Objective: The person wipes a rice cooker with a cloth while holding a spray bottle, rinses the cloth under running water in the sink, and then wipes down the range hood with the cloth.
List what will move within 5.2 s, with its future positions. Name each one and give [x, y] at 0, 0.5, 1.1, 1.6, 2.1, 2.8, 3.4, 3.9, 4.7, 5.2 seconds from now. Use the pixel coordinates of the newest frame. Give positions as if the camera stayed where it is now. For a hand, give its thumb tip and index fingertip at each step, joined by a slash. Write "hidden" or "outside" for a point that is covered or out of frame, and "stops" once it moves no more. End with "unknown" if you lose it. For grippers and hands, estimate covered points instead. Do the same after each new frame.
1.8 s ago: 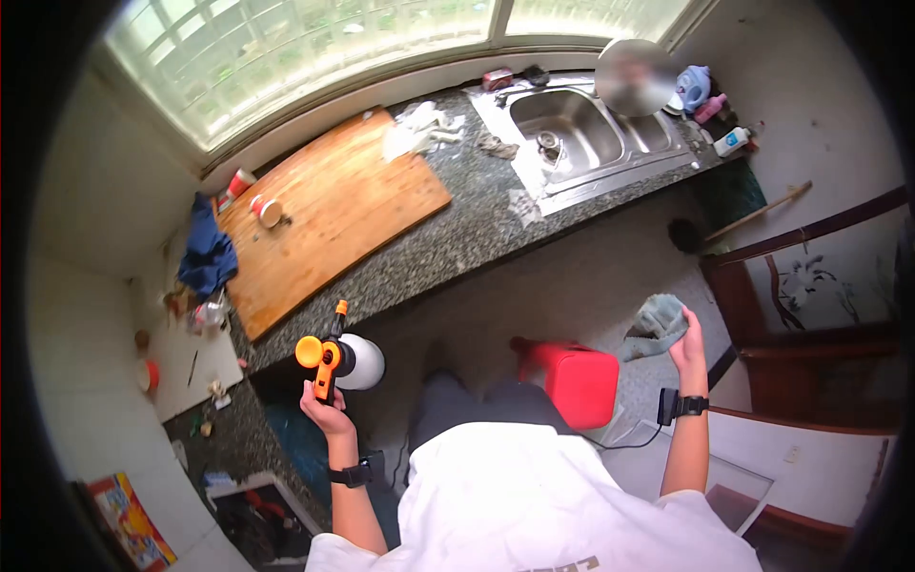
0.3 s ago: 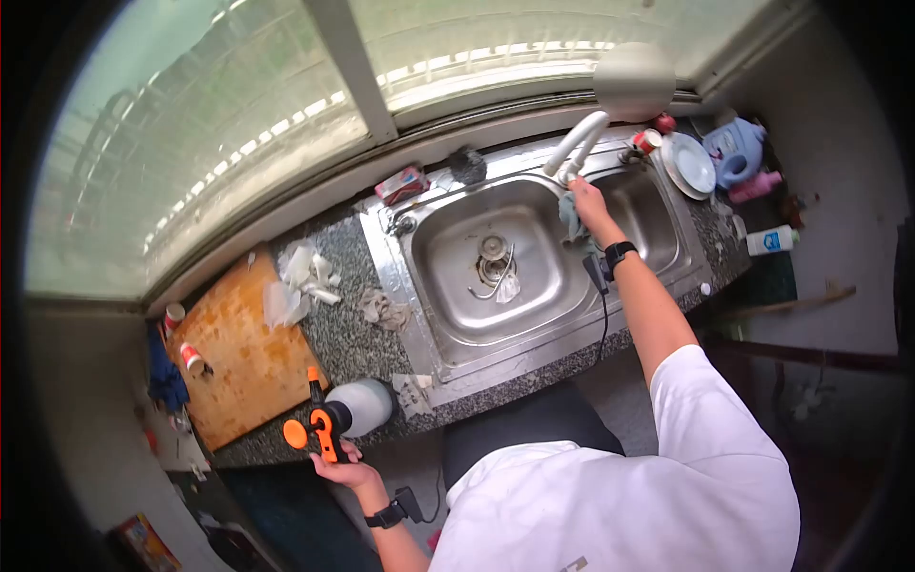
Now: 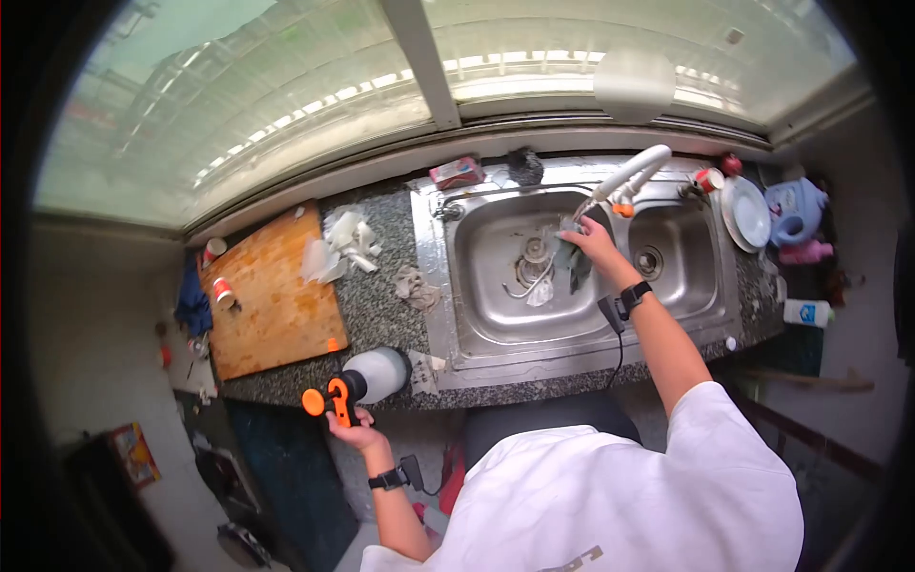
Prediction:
gray-green cloth: [572, 257] [546, 219] [562, 221] [554, 214] [548, 242] [552, 227] [560, 228] [574, 244] [558, 226] [571, 238]
left hand: [324, 412]/[348, 405] [332, 415]/[351, 411] [335, 416]/[364, 413] [338, 412]/[367, 409] [338, 412]/[367, 409] [337, 414]/[367, 410] [337, 415]/[367, 409] [331, 416]/[356, 413] [331, 414]/[353, 410] [332, 412]/[351, 408]
right hand: [568, 227]/[571, 216] [554, 191]/[553, 201] [568, 199]/[565, 199] [565, 195]/[549, 199] [551, 235]/[562, 227] [547, 218]/[542, 214] [556, 195]/[547, 207] [562, 216]/[560, 223] [564, 200]/[545, 209] [565, 204]/[552, 212]

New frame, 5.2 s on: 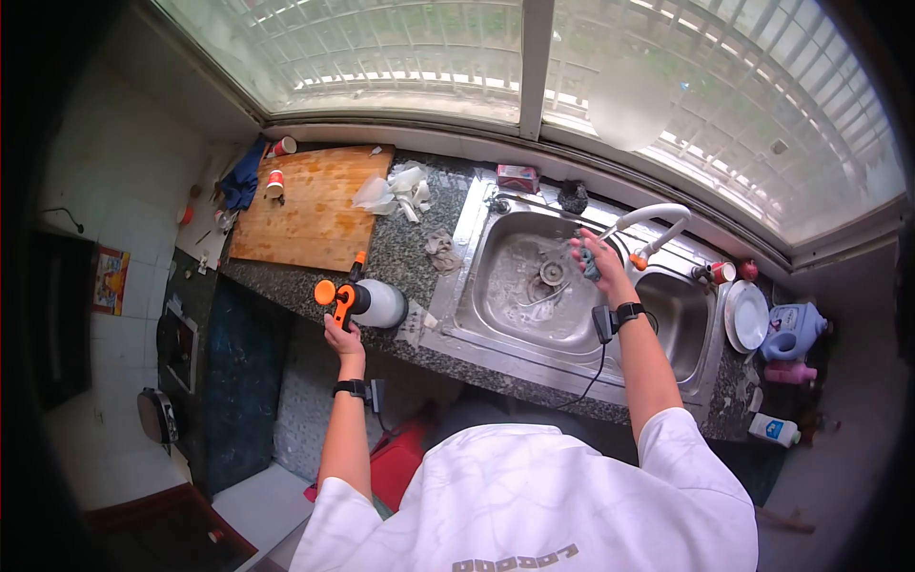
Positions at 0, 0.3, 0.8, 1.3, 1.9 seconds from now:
gray-green cloth: [588, 257] [592, 259] [615, 262] [603, 292] [582, 289]
left hand: [325, 309]/[342, 315] [323, 310]/[339, 313] [321, 310]/[342, 315] [319, 318]/[333, 318] [358, 378]/[344, 374]
right hand: [593, 228]/[581, 231] [602, 226]/[593, 242] [627, 238]/[622, 245] [608, 257]/[599, 275] [585, 271]/[578, 272]

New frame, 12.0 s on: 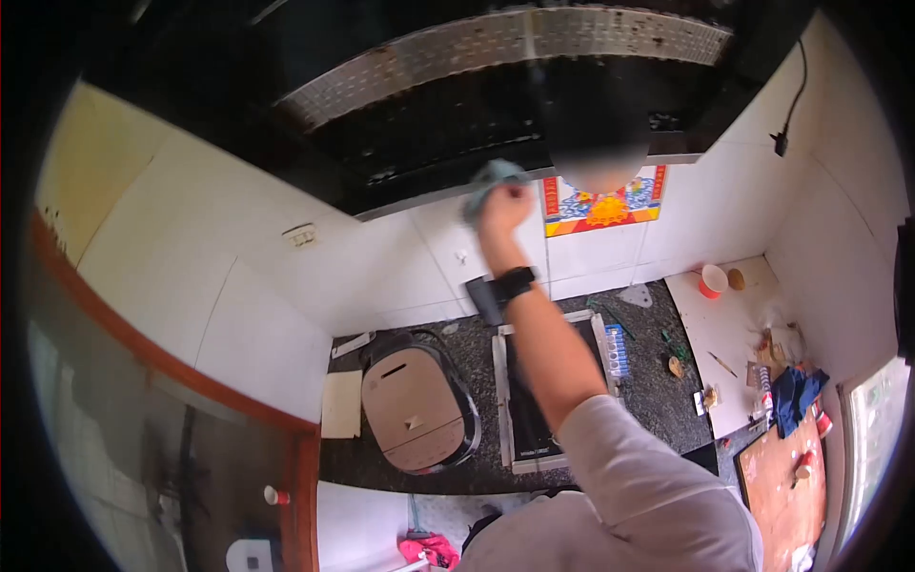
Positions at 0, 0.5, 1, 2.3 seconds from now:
gray-green cloth: [493, 186] [468, 194] [363, 224] [698, 192]
right hand: [504, 172]/[508, 168] [468, 176]/[480, 173] [362, 212]/[369, 207] [716, 174]/[712, 175]

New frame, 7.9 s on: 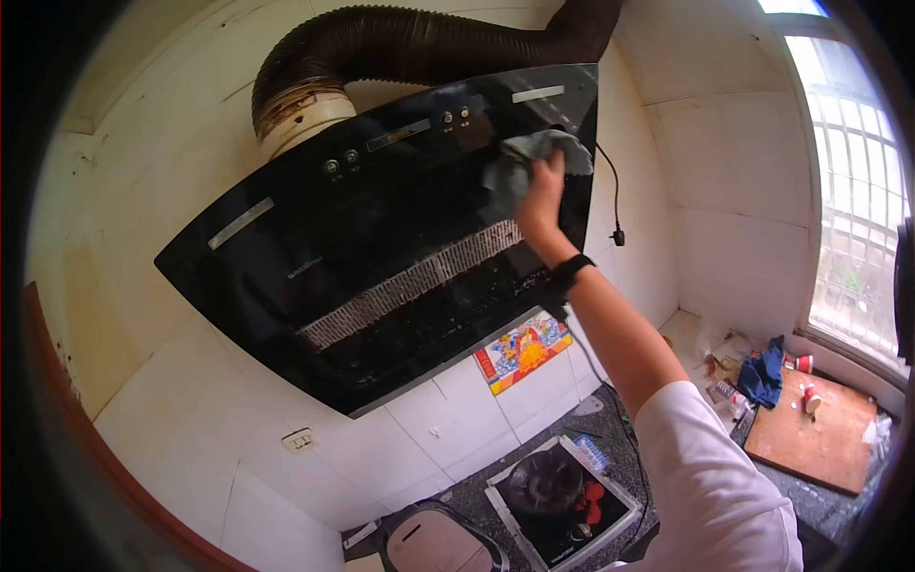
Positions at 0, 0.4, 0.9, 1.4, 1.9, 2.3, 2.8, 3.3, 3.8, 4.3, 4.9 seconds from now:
gray-green cloth: hidden [546, 160] [437, 224] [509, 239] [507, 173] [326, 326] [590, 433] [791, 535] hidden hidden hidden

